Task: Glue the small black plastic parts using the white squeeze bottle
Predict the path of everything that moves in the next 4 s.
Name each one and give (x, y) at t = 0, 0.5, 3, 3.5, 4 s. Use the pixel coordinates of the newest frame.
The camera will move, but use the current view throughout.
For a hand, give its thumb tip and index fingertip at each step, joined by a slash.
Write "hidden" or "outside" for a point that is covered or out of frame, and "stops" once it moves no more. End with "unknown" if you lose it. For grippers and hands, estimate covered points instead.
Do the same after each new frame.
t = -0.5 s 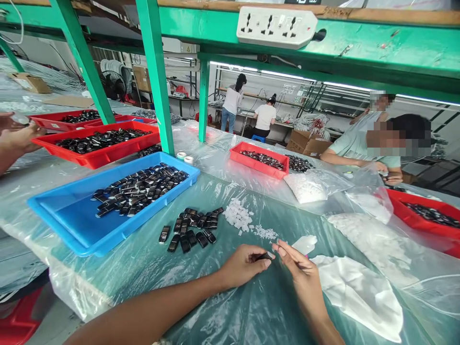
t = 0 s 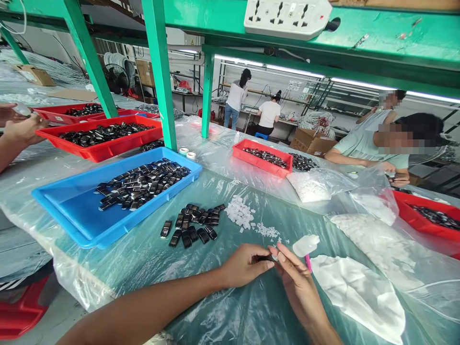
left hand: (277, 262)/(265, 273) (276, 262)/(274, 275) (180, 166)/(176, 151) (196, 210)/(195, 208) (220, 188)/(224, 188)

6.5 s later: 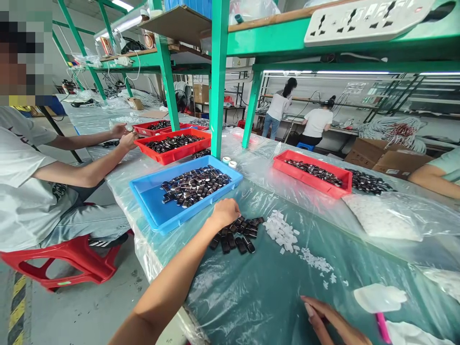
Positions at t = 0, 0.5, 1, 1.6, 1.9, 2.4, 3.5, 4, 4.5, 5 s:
small black plastic part: hidden (248, 210) (275, 238) (297, 287) (316, 281) (316, 281) (265, 226) (252, 216) (241, 208) (241, 208)
small black plastic part: hidden hidden hidden hidden hidden hidden hidden hidden (275, 226) (306, 285)
left hand: (239, 215)/(239, 215) (255, 216)/(255, 211) (285, 250)/(293, 240) (304, 304)/(326, 258) (310, 301)/(321, 249) (311, 300)/(320, 266) (268, 232)/(271, 227) (254, 227)/(256, 225) (276, 229)/(279, 222) (306, 290)/(319, 278)

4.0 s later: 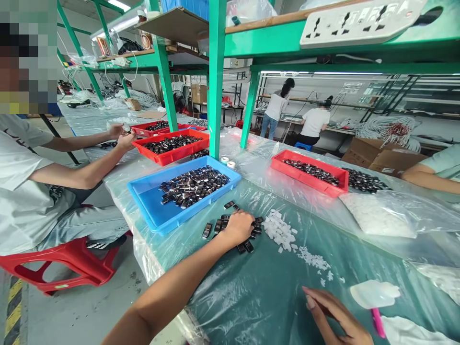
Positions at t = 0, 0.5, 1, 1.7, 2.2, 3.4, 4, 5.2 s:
small black plastic part: (250, 216) (240, 208) stops
small black plastic part: hidden (273, 225) (303, 283) (310, 280) (307, 281) (300, 284) (298, 277) (296, 277)
white squeeze bottle: (374, 294) (374, 294) (374, 294) (374, 294) (374, 294) hidden (358, 301) (345, 309)
left hand: (253, 227)/(255, 224) (275, 228)/(277, 222) (304, 287)/(316, 276) (310, 285)/(320, 266) (306, 286)/(316, 271) (308, 298)/(314, 291) (308, 295)/(305, 281) (308, 294)/(302, 279)

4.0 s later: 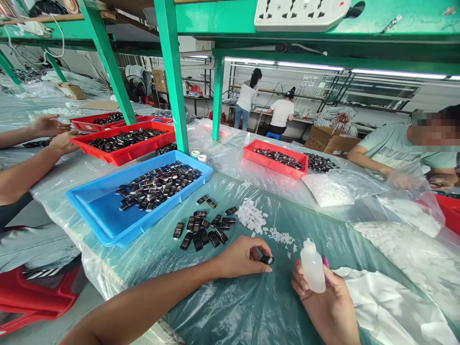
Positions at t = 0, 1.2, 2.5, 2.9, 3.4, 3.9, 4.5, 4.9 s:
white squeeze bottle: (313, 267) (303, 276) (305, 280) (301, 275) (303, 277) (303, 280) stops
right hand: (322, 263)/(307, 259) (303, 272)/(299, 265) (304, 275)/(303, 269) (304, 270)/(298, 266) (306, 272)/(300, 267) (303, 277)/(300, 269) (303, 275)/(301, 269) (299, 278)/(301, 271)

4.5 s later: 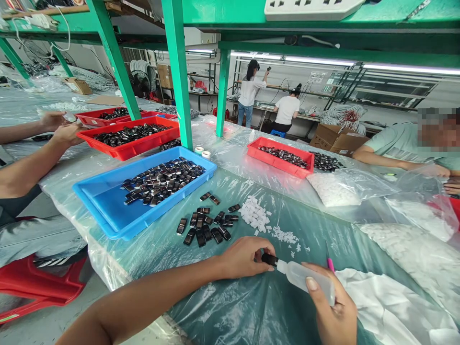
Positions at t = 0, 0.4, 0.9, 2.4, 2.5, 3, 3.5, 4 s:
white squeeze bottle: (308, 281) (308, 282) (310, 280) (306, 287) (306, 288) (318, 272) (327, 256) (316, 273)
left hand: (276, 274)/(276, 262) (276, 273)/(274, 262) (277, 276)/(274, 262) (277, 273)/(273, 262) (276, 273)/(273, 262) (277, 270)/(279, 258) (278, 266)/(285, 260) (278, 264)/(287, 256)
right hand: (308, 275)/(305, 269) (304, 278)/(305, 271) (309, 276)/(307, 269) (298, 286)/(303, 275) (300, 284)/(303, 275) (325, 275)/(313, 260) (325, 263)/(329, 249) (322, 269)/(310, 263)

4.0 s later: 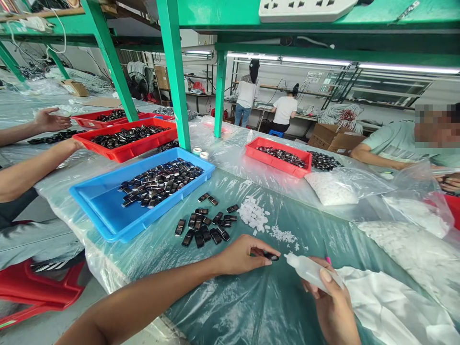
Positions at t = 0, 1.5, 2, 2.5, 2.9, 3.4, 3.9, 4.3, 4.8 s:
small black plastic part: (270, 255) (269, 256) (270, 260) (271, 265) (271, 268) (271, 268) (273, 270) (272, 266) (274, 266)
white squeeze bottle: (313, 272) (323, 254) stops
pink-handled needle tool: (328, 261) (328, 261) (328, 261) (333, 266) (379, 258) (363, 316) (335, 300) (325, 322) (324, 328)
left hand: (276, 264)/(284, 255) (276, 266)/(283, 257) (276, 270)/(286, 262) (276, 274)/(286, 270) (276, 276)/(287, 273) (274, 276)/(286, 274) (277, 278)/(287, 275) (278, 275)/(288, 272) (279, 274)/(289, 271)
right hand: (320, 267)/(308, 262) (320, 261)/(325, 248) (316, 258)/(329, 251) (331, 267)/(333, 265) (358, 259)/(373, 253) (344, 312)/(334, 299) (318, 299)/(308, 292) (306, 306)/(297, 298) (302, 311)/(297, 301)

